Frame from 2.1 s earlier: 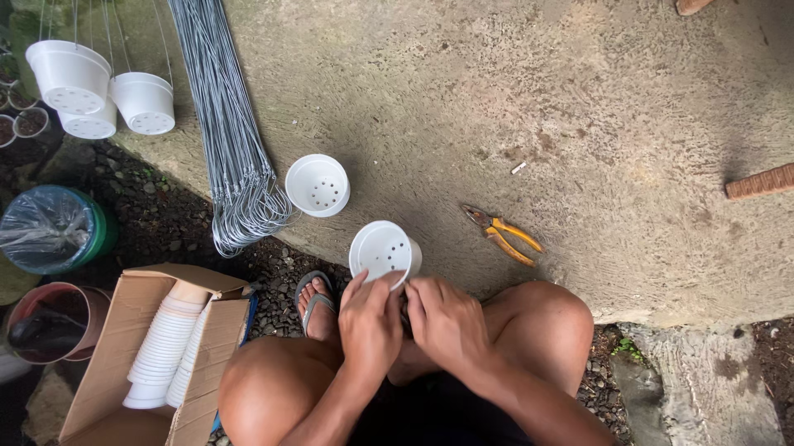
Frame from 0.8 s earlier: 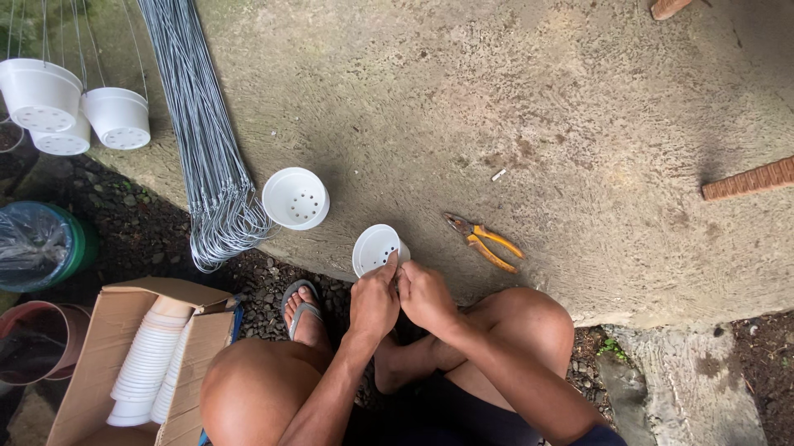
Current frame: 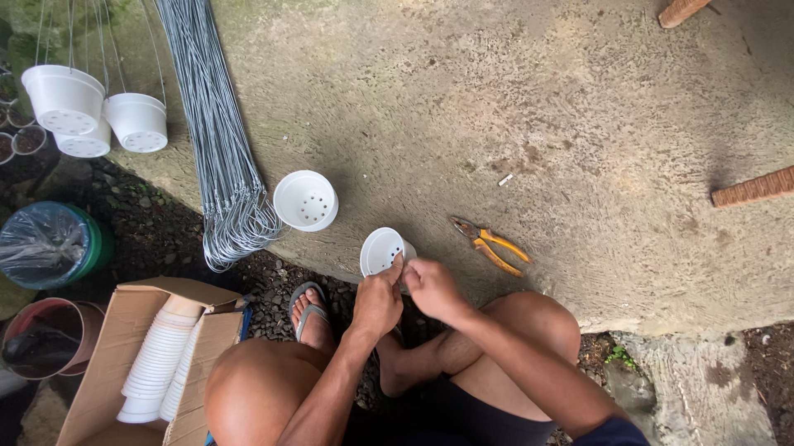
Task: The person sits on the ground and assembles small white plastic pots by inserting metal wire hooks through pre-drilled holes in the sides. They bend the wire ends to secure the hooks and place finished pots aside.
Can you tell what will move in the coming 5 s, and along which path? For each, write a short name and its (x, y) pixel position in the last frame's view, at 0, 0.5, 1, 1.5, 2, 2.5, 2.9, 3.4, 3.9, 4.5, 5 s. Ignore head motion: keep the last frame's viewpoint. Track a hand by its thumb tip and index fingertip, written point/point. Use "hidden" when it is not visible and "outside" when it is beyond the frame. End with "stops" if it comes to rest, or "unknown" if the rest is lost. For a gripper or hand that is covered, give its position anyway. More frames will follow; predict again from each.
small white plastic pot: (387, 255) (388, 256) (388, 255) (389, 250) (392, 252) (392, 263) (392, 264) (404, 265) (433, 338) (413, 285) (404, 312)
small metal piercing tool: hidden hidden hidden hidden hidden hidden hidden hidden (479, 288) (431, 328) (467, 326)
left hand: (393, 287)/(402, 254) (394, 289)/(403, 255) (393, 288)/(406, 255) (397, 279)/(400, 266) (402, 295)/(415, 267) (398, 301)/(411, 274) (399, 305)/(412, 279) (393, 290)/(397, 259) (399, 354)/(406, 308) (403, 345)/(368, 257) (401, 376)/(362, 272)
right hand: (401, 266)/(406, 275) (405, 272)/(410, 275) (407, 270)/(404, 278) (412, 281)/(405, 280) (421, 290)/(411, 300) (419, 289)/(417, 290) (424, 293)/(421, 297) (444, 293)/(436, 298) (471, 301)/(455, 282) (420, 327)/(429, 317) (437, 371)/(461, 278)

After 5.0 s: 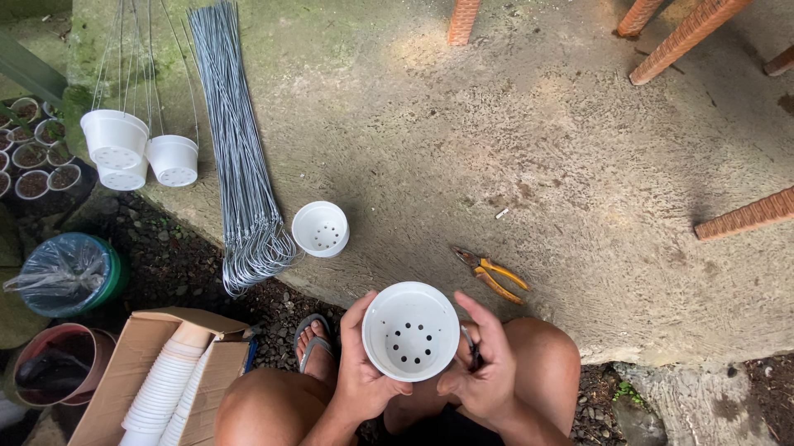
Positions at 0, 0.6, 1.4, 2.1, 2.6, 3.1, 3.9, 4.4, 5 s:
small white plastic pot: (411, 331) (410, 313) (413, 312) (413, 310) (406, 305) (406, 305) (410, 306) (410, 303) (414, 296)
small metal piercing tool: (470, 344) (467, 328) (459, 310) (460, 311) (453, 320) (450, 318) (453, 316) (454, 313) (457, 305)
left hand: (408, 391)/(371, 294) (414, 362)/(371, 289) (420, 365)/(378, 291) (417, 362)/(375, 289) (412, 352)/(369, 287) (411, 351)/(373, 288) (410, 352)/(379, 289) (409, 347)/(409, 328) (402, 332)/(407, 328)
right hand: (443, 387)/(463, 299) (428, 357)/(447, 288) (446, 318)/(447, 287) (445, 312)/(447, 286) (425, 348)/(441, 278) (420, 349)/(436, 279) (422, 345)/(444, 279) (422, 345)/(443, 280) (417, 342)/(446, 272)

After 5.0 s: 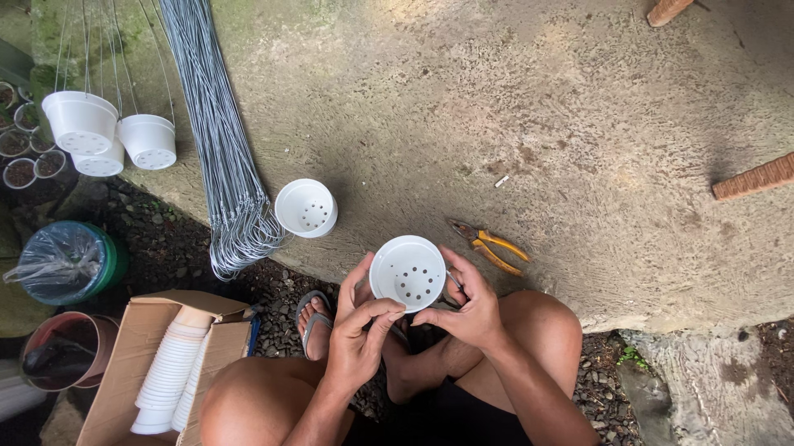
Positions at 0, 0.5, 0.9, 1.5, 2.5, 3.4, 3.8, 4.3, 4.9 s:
small white plastic pot: (408, 274) (409, 280) (406, 278) (413, 278) (407, 274) (396, 262) (396, 262) (396, 262) (390, 259)
small metal piercing tool: (454, 281) (455, 285) (450, 280) (416, 307) (415, 304) hidden hidden hidden hidden
left hand: (397, 312)/(401, 307) (399, 322)/(402, 315) (398, 313)/(404, 308) (398, 308)/(401, 295) (399, 309)/(404, 291) (391, 280)/(393, 266) stops
right hand: (413, 320)/(442, 247) (415, 319)/(438, 257) (416, 317)/(434, 256) (419, 316)/(422, 303) (416, 311)/(421, 302) (406, 280)/(408, 278) stops

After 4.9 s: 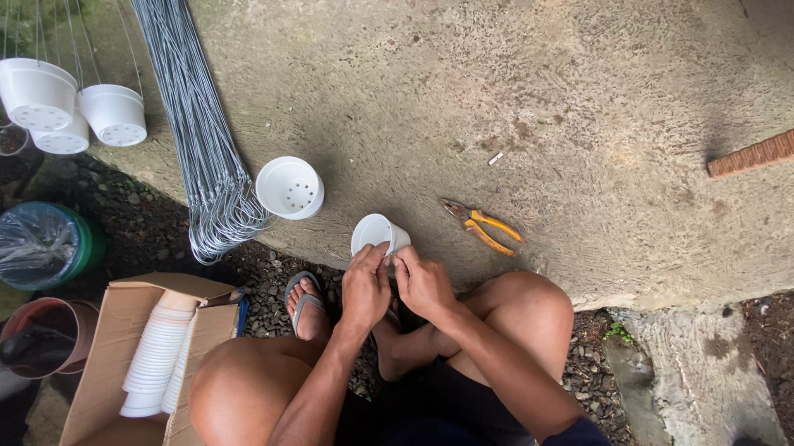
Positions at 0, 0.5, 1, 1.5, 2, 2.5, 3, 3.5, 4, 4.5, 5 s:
left hand: (385, 261)/(389, 244) (387, 263)/(392, 246) (388, 263)/(393, 243) (387, 267)/(394, 245) (386, 274)/(396, 246) (386, 273)/(397, 246) (388, 270)/(399, 243) (388, 267)/(398, 244) (387, 269)/(397, 243) (396, 271)/(406, 246) (399, 269)/(402, 255)
right hand: (396, 261)/(400, 259) (397, 260)/(401, 259) (398, 262)/(403, 263) (401, 260)/(403, 257) (400, 259)/(404, 259) (399, 262)/(405, 260) (412, 256)/(416, 249) (411, 263)/(413, 260) (406, 253)/(404, 260) (411, 260)/(413, 257) (415, 256)/(419, 258)

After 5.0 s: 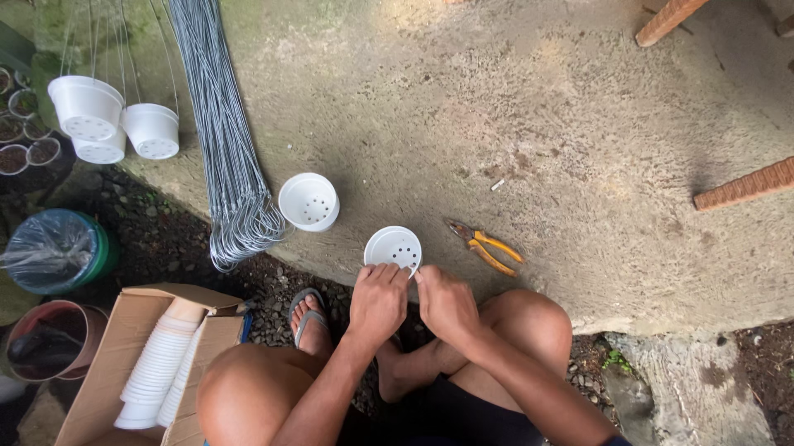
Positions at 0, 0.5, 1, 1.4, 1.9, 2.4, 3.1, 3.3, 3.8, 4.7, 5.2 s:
small white plastic pot: (393, 251) (397, 254) (403, 233) (358, 215) (420, 309) (410, 308) (406, 296) (417, 259) (395, 262) (390, 273) (386, 277)
small metal piercing tool: hidden (429, 305) (433, 290) (446, 270) hidden hidden hidden hidden hidden hidden hidden
left hand: (404, 285)/(407, 272) (402, 290)/(410, 275) (405, 272)/(411, 256) (373, 236)/(374, 224) (409, 340)/(403, 331) (394, 347)/(397, 330) (390, 323)/(396, 286) (395, 296)/(376, 233) (374, 303)/(350, 230) (347, 297)/(348, 245) (340, 308)/(333, 259)
right hand: (420, 272)/(424, 275) (423, 286)/(428, 289) (431, 261)/(430, 276) (451, 280)/(454, 281) (475, 308)/(435, 277) (440, 334)/(418, 284) (435, 314)/(416, 273) (412, 296)/(439, 247) (426, 322)/(440, 244) (409, 328)/(433, 240) (412, 334)/(431, 250)

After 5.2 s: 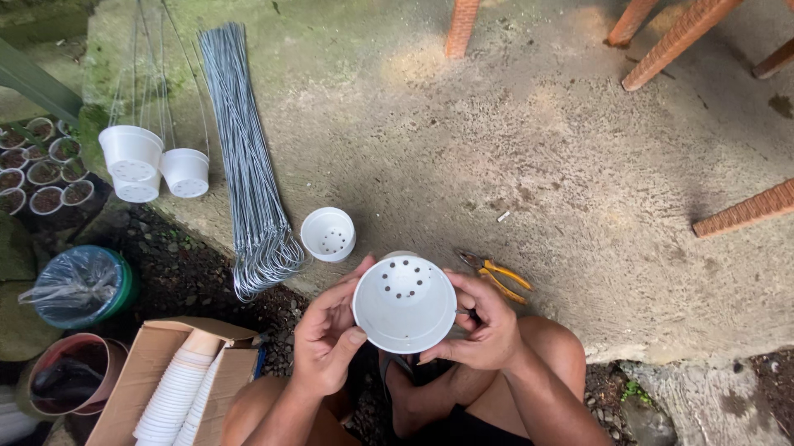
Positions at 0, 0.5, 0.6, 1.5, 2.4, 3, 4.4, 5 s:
small white plastic pot: (404, 302) (407, 301) (408, 298) (402, 276) (399, 285) (436, 172) (428, 176) (428, 176)
small metal piercing tool: hidden hidden hidden (457, 280) (450, 260) (463, 166) (399, 289) (404, 328)
left hand: (362, 331)/(356, 284) (368, 348)/(360, 301) (368, 338)/(360, 290) (387, 300)/(368, 254) (400, 315)/(368, 256) (349, 316)/(336, 281) (368, 319)/(377, 302) (373, 345)/(398, 318)
right hand: (430, 359)/(446, 276) (422, 349)/(449, 280) (417, 343)/(448, 276) (418, 302)/(437, 246) (433, 263)/(434, 254) (453, 154)/(466, 156) (422, 317)/(415, 314) (418, 333)/(424, 337)

